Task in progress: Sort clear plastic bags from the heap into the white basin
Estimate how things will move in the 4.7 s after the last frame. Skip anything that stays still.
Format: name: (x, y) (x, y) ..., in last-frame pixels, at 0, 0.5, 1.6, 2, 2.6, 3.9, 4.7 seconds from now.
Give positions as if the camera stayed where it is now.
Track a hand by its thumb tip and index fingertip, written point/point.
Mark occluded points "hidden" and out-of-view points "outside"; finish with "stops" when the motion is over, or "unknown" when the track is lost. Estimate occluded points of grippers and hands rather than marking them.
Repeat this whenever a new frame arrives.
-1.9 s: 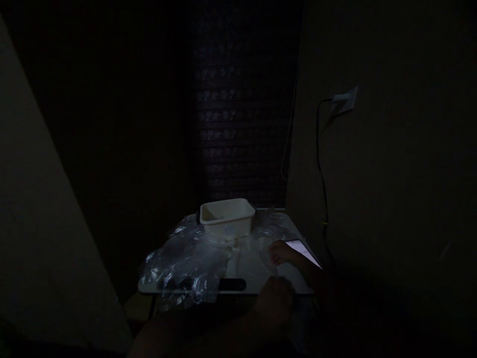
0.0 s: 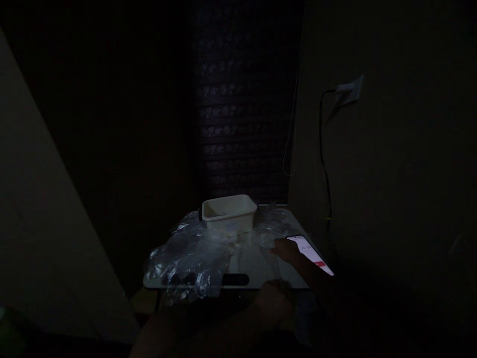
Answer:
right hand: (270, 251)/(275, 248) (270, 248)/(277, 247) (264, 255)/(265, 241) (261, 246)/(264, 232) (267, 241)/(265, 230) (274, 258)/(263, 253) (274, 260)/(263, 255)

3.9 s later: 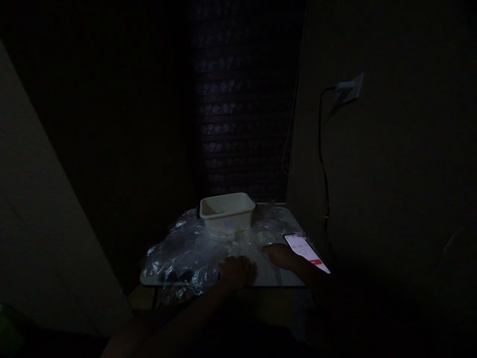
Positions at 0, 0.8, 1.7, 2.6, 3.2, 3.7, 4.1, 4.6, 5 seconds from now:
left hand: (251, 264)/(245, 263) (257, 269)/(254, 251) (250, 279)/(250, 259) (249, 271)/(240, 258) (250, 269)/(240, 258) (246, 271)/(239, 255) (248, 270)/(241, 252) stops
right hand: (272, 255)/(261, 251) (271, 258)/(261, 253) (261, 251)/(257, 250) (252, 241)/(249, 242) (256, 246)/(255, 243) (259, 248)/(256, 243) (261, 247)/(258, 242) (243, 265)/(241, 252) (248, 262)/(249, 248)

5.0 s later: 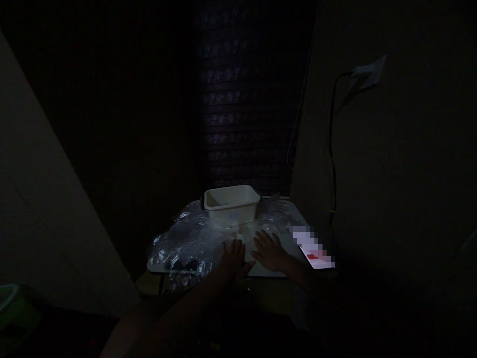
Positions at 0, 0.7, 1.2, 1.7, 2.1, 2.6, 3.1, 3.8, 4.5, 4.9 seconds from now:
left hand: (254, 263)/(246, 246) (248, 288)/(255, 255) (251, 274)/(260, 264) (247, 268)/(252, 264) (248, 260)/(251, 256) (249, 254)/(247, 256) (248, 256)/(245, 254) (243, 256)/(242, 248) (241, 256)/(240, 249) (244, 252)/(244, 245)
right hand: (252, 253)/(253, 240) (297, 256)/(281, 243) (287, 281)/(274, 256) (287, 262)/(277, 257) (278, 255)/(276, 259) (282, 250)/(281, 250) (283, 252)/(283, 247) (280, 253)/(280, 245) stops

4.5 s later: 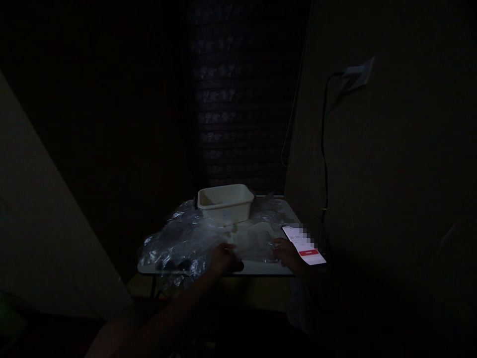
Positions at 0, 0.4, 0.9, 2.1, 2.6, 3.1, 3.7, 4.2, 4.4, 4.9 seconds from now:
left hand: (234, 255)/(234, 248) (237, 251)/(238, 244) (261, 253)/(258, 239) (255, 252)/(249, 238) (252, 247)/(245, 236) (254, 250)/(246, 238) (257, 264)/(258, 264) (256, 267)/(260, 268) (257, 258)/(258, 259) (230, 227)/(237, 228)
right hand: (273, 252)/(272, 243) (274, 251)/(272, 244) (259, 244)/(254, 234) (255, 251)/(253, 239) (259, 247)/(259, 236) (257, 250)/(257, 237) (266, 235)/(264, 225) (265, 236)/(262, 226) (269, 228)/(265, 221) (268, 226)/(257, 233)

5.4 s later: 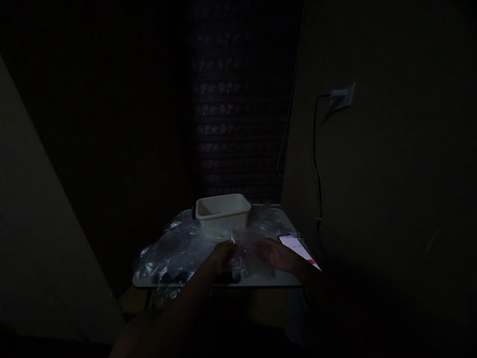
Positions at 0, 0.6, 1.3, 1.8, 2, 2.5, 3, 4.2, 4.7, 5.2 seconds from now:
clear plastic bag: (250, 254) (250, 254) (255, 257) stops
left hand: (239, 248)/(241, 245) (238, 252)/(241, 247) (234, 254)/(240, 253) (232, 253)/(236, 246) (243, 266)/(241, 250) (261, 292)/(251, 256) (261, 291)/(248, 259) (259, 288)/(246, 257) (260, 287)/(246, 257) (248, 262)/(244, 263)
right hand: (264, 239)/(257, 243) (265, 249)/(262, 245) (268, 251)/(264, 246) (272, 243)/(266, 237) (266, 248)/(259, 239) (245, 267)/(242, 254) (250, 268)/(248, 254) (267, 262)/(266, 250) (272, 262)/(265, 252) (269, 270)/(260, 266)

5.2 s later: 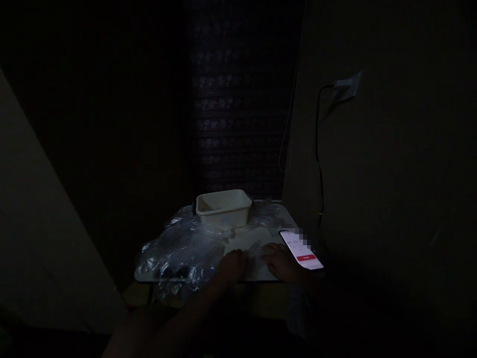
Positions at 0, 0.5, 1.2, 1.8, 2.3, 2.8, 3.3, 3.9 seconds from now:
clear plastic bag: (256, 256) (261, 262) (262, 271) (256, 250) (256, 250) (255, 256) (259, 260) (258, 262)
left hand: (248, 257)/(244, 259) (250, 284)/(252, 272) (262, 280)/(264, 268) (251, 253)/(250, 254) (246, 250)/(249, 248) (243, 244)/(247, 251) (248, 260)/(248, 246) (271, 290)/(261, 254)
right hand: (269, 266)/(260, 261) (270, 273)/(277, 285) (264, 263)/(266, 264) (259, 253)/(259, 252) (261, 252)/(262, 251) (268, 242)/(262, 242) (271, 252)/(265, 242) (261, 266)/(254, 254)

